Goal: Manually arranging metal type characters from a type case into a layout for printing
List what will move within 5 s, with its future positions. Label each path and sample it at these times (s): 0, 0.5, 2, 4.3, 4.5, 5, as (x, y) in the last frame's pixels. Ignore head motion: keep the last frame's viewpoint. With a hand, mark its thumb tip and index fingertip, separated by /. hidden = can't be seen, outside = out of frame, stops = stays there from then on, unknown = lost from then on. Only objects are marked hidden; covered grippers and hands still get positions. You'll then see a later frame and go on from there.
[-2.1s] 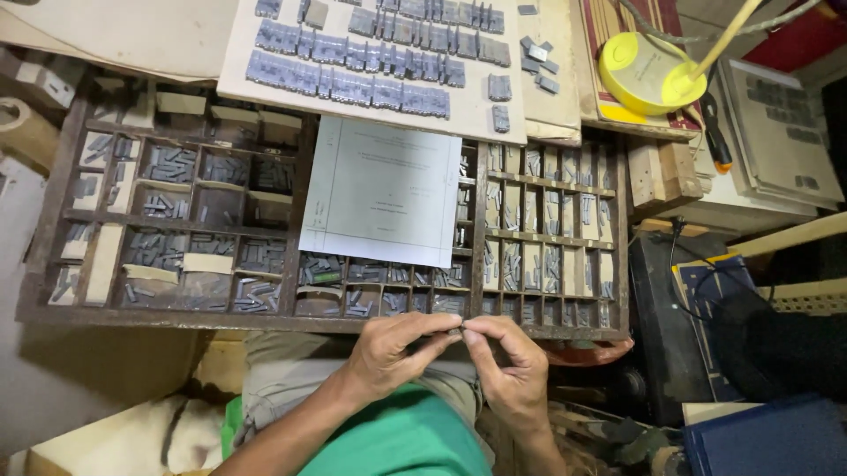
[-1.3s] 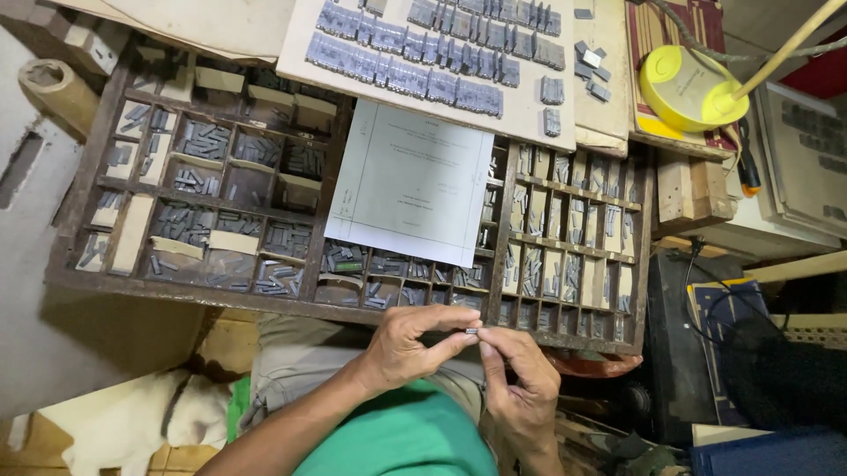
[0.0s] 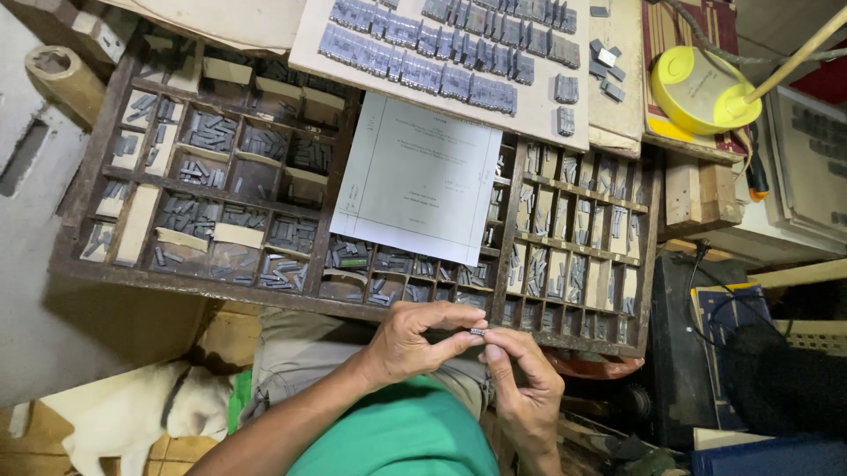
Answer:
small bunch of metal type characters: (478, 332) (477, 332) (475, 336) (647, 223) (629, 170) (589, 51)
left hand: (478, 342)/(482, 313) (479, 344)/(482, 315) (475, 343)/(479, 311) (395, 260)/(387, 238) (388, 247)/(389, 257) (369, 283)/(370, 267)
right hand: (492, 348)/(483, 335) (492, 348)/(482, 336) (495, 348)/(485, 335) (594, 195)/(587, 205) outside/(596, 12) outside

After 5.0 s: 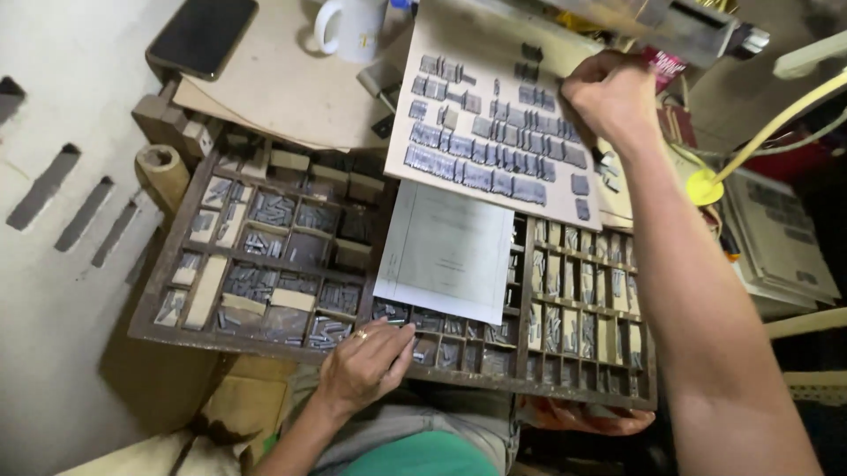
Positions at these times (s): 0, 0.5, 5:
small bunch of metal type characters: (589, 155) (560, 81) hidden
right hand: (573, 95)/(567, 88) (563, 94)/(563, 85) (491, 83)/(535, 85)

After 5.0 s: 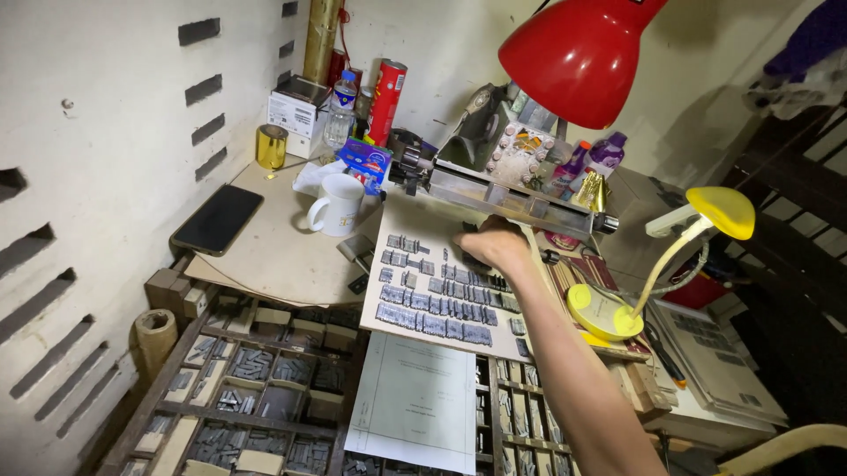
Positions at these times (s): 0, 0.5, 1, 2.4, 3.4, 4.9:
right hand: (441, 252)/(476, 250) (469, 251)/(505, 257) (454, 264)/(484, 267) outside outside outside

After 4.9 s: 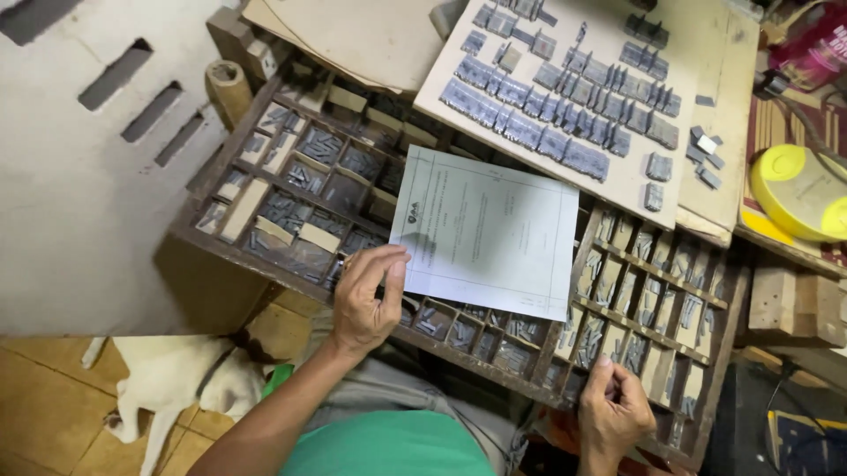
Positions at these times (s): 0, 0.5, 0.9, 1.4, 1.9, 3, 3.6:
printed white paper sheet: (484, 233) (487, 238) (492, 250) (488, 258) stops
bunch of loose flat metal spacers: (704, 156) (704, 156) (704, 156) (704, 156) (689, 151) (635, 271) (636, 292)
left hand: (398, 267)/(408, 257) (414, 275)/(414, 261) (424, 284)/(430, 262) (395, 217)/(392, 186) (579, 261)/(593, 251) (646, 236)/(683, 216) (640, 255)/(695, 263)
right hand: (609, 359)/(605, 366) (604, 359)/(596, 371) (603, 364)/(595, 370) (665, 324)/(638, 320) (737, 79)/(715, 65) (765, 233)/(722, 191) (730, 324)/(722, 290)

